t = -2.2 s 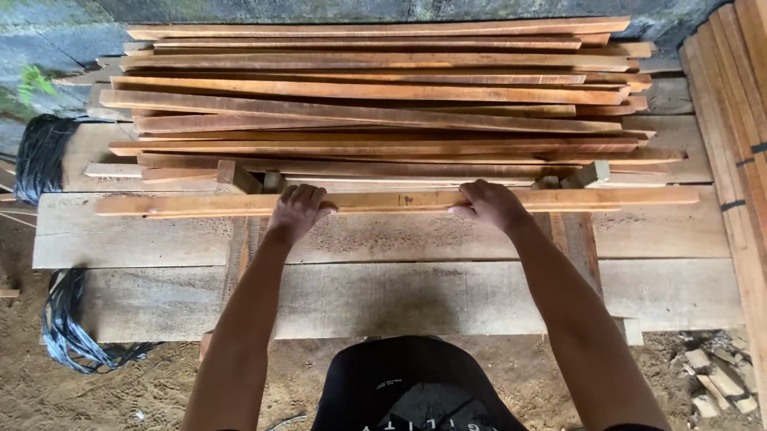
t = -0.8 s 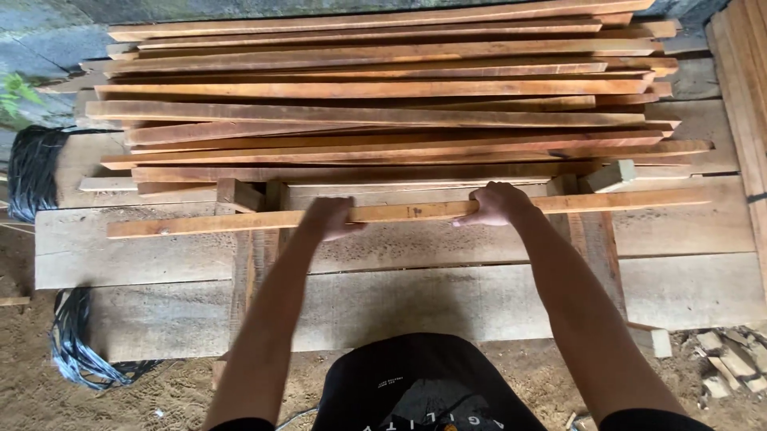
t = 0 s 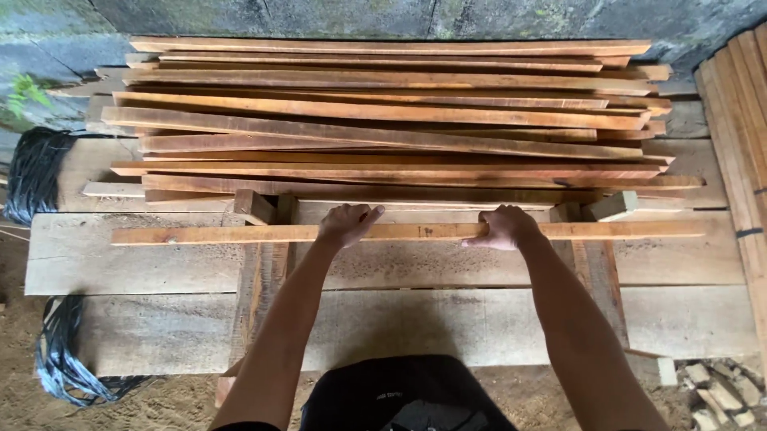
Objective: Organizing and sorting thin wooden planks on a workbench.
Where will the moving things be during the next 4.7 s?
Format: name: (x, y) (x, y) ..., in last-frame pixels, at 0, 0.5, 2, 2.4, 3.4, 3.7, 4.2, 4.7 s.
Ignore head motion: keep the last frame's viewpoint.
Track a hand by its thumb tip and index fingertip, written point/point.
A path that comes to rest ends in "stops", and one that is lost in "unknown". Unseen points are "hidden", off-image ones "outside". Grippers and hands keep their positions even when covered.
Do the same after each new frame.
left hand: (379, 214)/(366, 228) (370, 208)/(360, 215) (361, 202)/(353, 212) (360, 203)/(353, 213) (364, 199)/(356, 209) (365, 202)/(358, 213) (362, 204)/(355, 212) (358, 205)/(351, 214)
right hand: (469, 248)/(483, 233) (468, 238)/(479, 221) (466, 210)/(476, 212) (466, 212)/(476, 215) (469, 199)/(480, 207) (472, 203)/(483, 211) (480, 204)/(483, 211) (481, 204)/(481, 206)

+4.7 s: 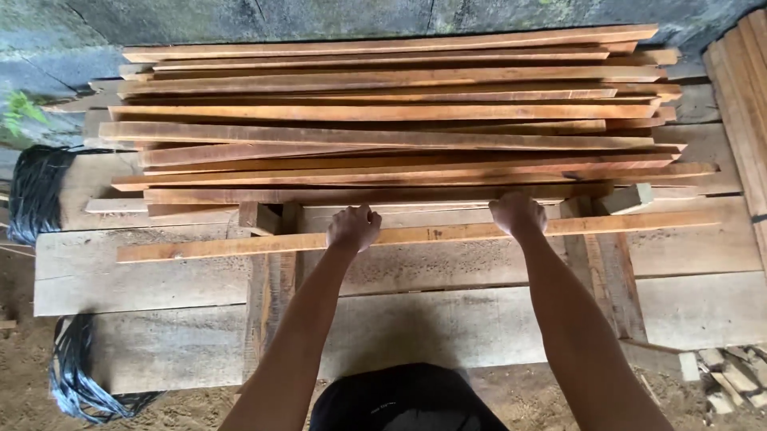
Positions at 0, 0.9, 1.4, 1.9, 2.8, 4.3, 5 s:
thin brown wooden plank: (380, 136) (380, 136) (380, 136) (383, 146) (384, 146) (414, 266) (418, 265)
left hand: (376, 218)/(368, 227) (375, 218)/(368, 225) (374, 216)/(367, 222) (356, 156)/(345, 133) (348, 150)/(334, 130) (383, 284)/(365, 264) (381, 284)/(361, 266)
right hand: (498, 212)/(497, 213) (491, 209)/(491, 215) (483, 209)/(489, 214) (480, 159)/(497, 135) (498, 150)/(513, 129) (512, 280)/(528, 259) (503, 274)/(512, 253)

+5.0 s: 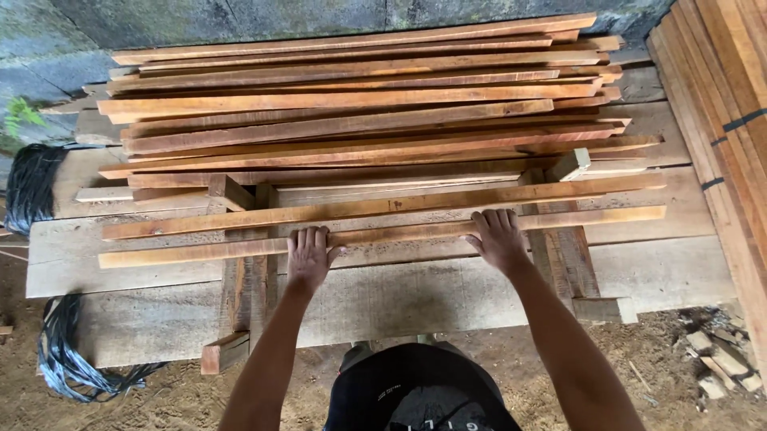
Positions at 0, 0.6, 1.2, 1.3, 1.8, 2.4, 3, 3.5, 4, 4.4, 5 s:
thin brown wooden plank: (386, 235) (388, 238) (391, 241) (392, 239) (393, 235) (391, 226) (383, 222) (384, 230) (384, 219) stops
left hand: (345, 247)/(327, 231) (345, 250)/(327, 236) (343, 255)/(331, 237) (332, 255)/(325, 233) (323, 243)/(312, 230) (315, 243)/(310, 234) (306, 241)/(302, 225) (297, 240)/(305, 232) (299, 237)/(306, 229) (307, 233)/(311, 219) (328, 221)/(318, 205)
right hand: (464, 237)/(472, 216) (464, 242)/(472, 223) (466, 248)/(476, 225) (469, 248)/(480, 223) (479, 232)/(484, 218) (475, 234)/(480, 220) (474, 222)/(474, 211) (481, 225)/(480, 218) (475, 220)/(475, 215) (469, 222)/(469, 200) (463, 210)/(468, 193)

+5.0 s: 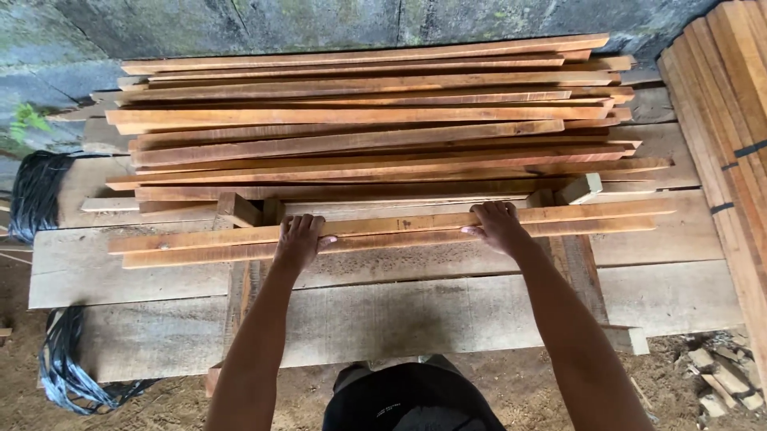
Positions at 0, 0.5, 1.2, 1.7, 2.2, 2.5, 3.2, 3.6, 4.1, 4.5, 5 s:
thin tan wooden plank with dark knot: (368, 85) (368, 85) (368, 85) (368, 85) (368, 85) (368, 85) (368, 85) (368, 85) (366, 67) (362, 79) (373, 106)
left hand: (331, 239)/(320, 223) (335, 232)/(318, 226) (335, 229)/(319, 224) (338, 227)/(322, 222) (342, 226)/(327, 222) (339, 227)/(324, 223) (303, 186)/(300, 183) (297, 126)/(296, 125) (296, 90)/(285, 71) (285, 101)/(276, 75) (276, 115)/(266, 100)
right hand: (467, 229)/(472, 212) (449, 222)/(470, 214) (447, 217)/(469, 215) (447, 214)/(470, 207) (447, 215)/(469, 212) (442, 208)/(470, 221) (460, 170)/(470, 172) (458, 117)/(461, 113) (445, 73)/(458, 50) (453, 83)/(470, 66) (490, 117)/(494, 95)

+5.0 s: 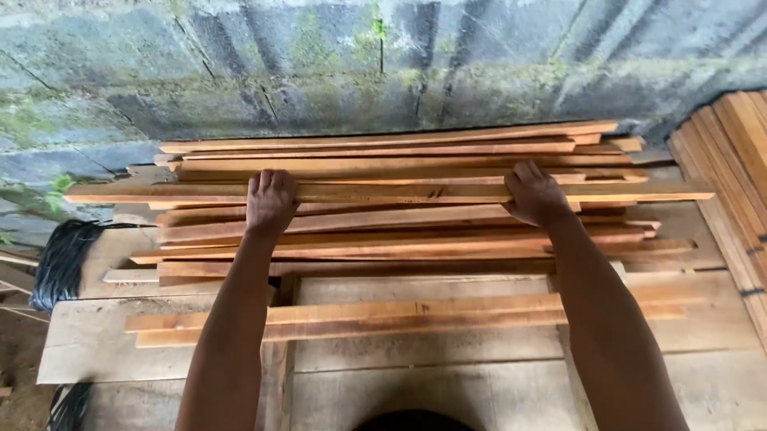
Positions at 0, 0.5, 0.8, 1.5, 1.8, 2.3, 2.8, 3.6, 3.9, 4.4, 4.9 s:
thin brown wooden plank: (407, 324) (407, 324) (407, 324) (407, 324) (407, 324) (407, 324) (407, 324) (400, 317) (400, 308) (400, 315) (404, 314)
thin tan wooden plank with dark knot: (391, 193) (404, 264) (389, 277) (407, 299) (398, 315) (404, 339) (404, 346) (398, 325) (398, 314) (398, 321) (402, 321)
left hand: (295, 198)/(287, 186) (323, 275)/(295, 256) (314, 284)/(288, 273) (321, 309)/(292, 290) (323, 328)/(302, 313) (329, 355)/(316, 333) (334, 359)/(320, 339) (349, 338)/(333, 297) (376, 327)/(366, 291) (379, 322)/(368, 301) (372, 302)/(355, 296)
right hand: (506, 204)/(510, 183) (512, 276)/(524, 254) (506, 285)/(520, 273) (510, 302)/(530, 286) (517, 314)/(528, 310) (508, 343)/(517, 324) (504, 351)/(514, 329) (481, 329)/(488, 291) (454, 327)/(460, 289) (455, 327)/(462, 295) (455, 309)/(465, 300)

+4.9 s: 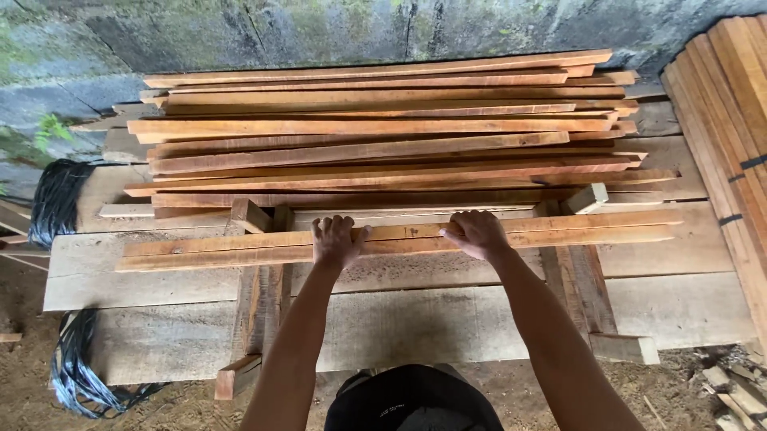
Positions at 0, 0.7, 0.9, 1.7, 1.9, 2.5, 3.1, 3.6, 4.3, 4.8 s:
thin reddish-orange wooden plank: (382, 178) (382, 178) (382, 178) (382, 178) (379, 179) (381, 186) (371, 192) (388, 237) stops
left hand: (366, 232)/(351, 228) (325, 218)/(321, 231) (327, 218)/(322, 230) (320, 189)/(308, 172) (325, 188)/(309, 171) (318, 192)/(301, 177) (301, 198)/(292, 170) (310, 243)/(293, 228) (321, 255)/(310, 238) (351, 231)/(333, 247)
right hand: (447, 237)/(456, 230) (446, 215)/(462, 227) (447, 209)/(460, 221) (459, 178)/(475, 163) (457, 180)/(474, 165) (469, 186)/(485, 176) (497, 204)/(509, 180) (500, 232)/(513, 226) (485, 247)/(486, 230) (450, 225)/(468, 242)

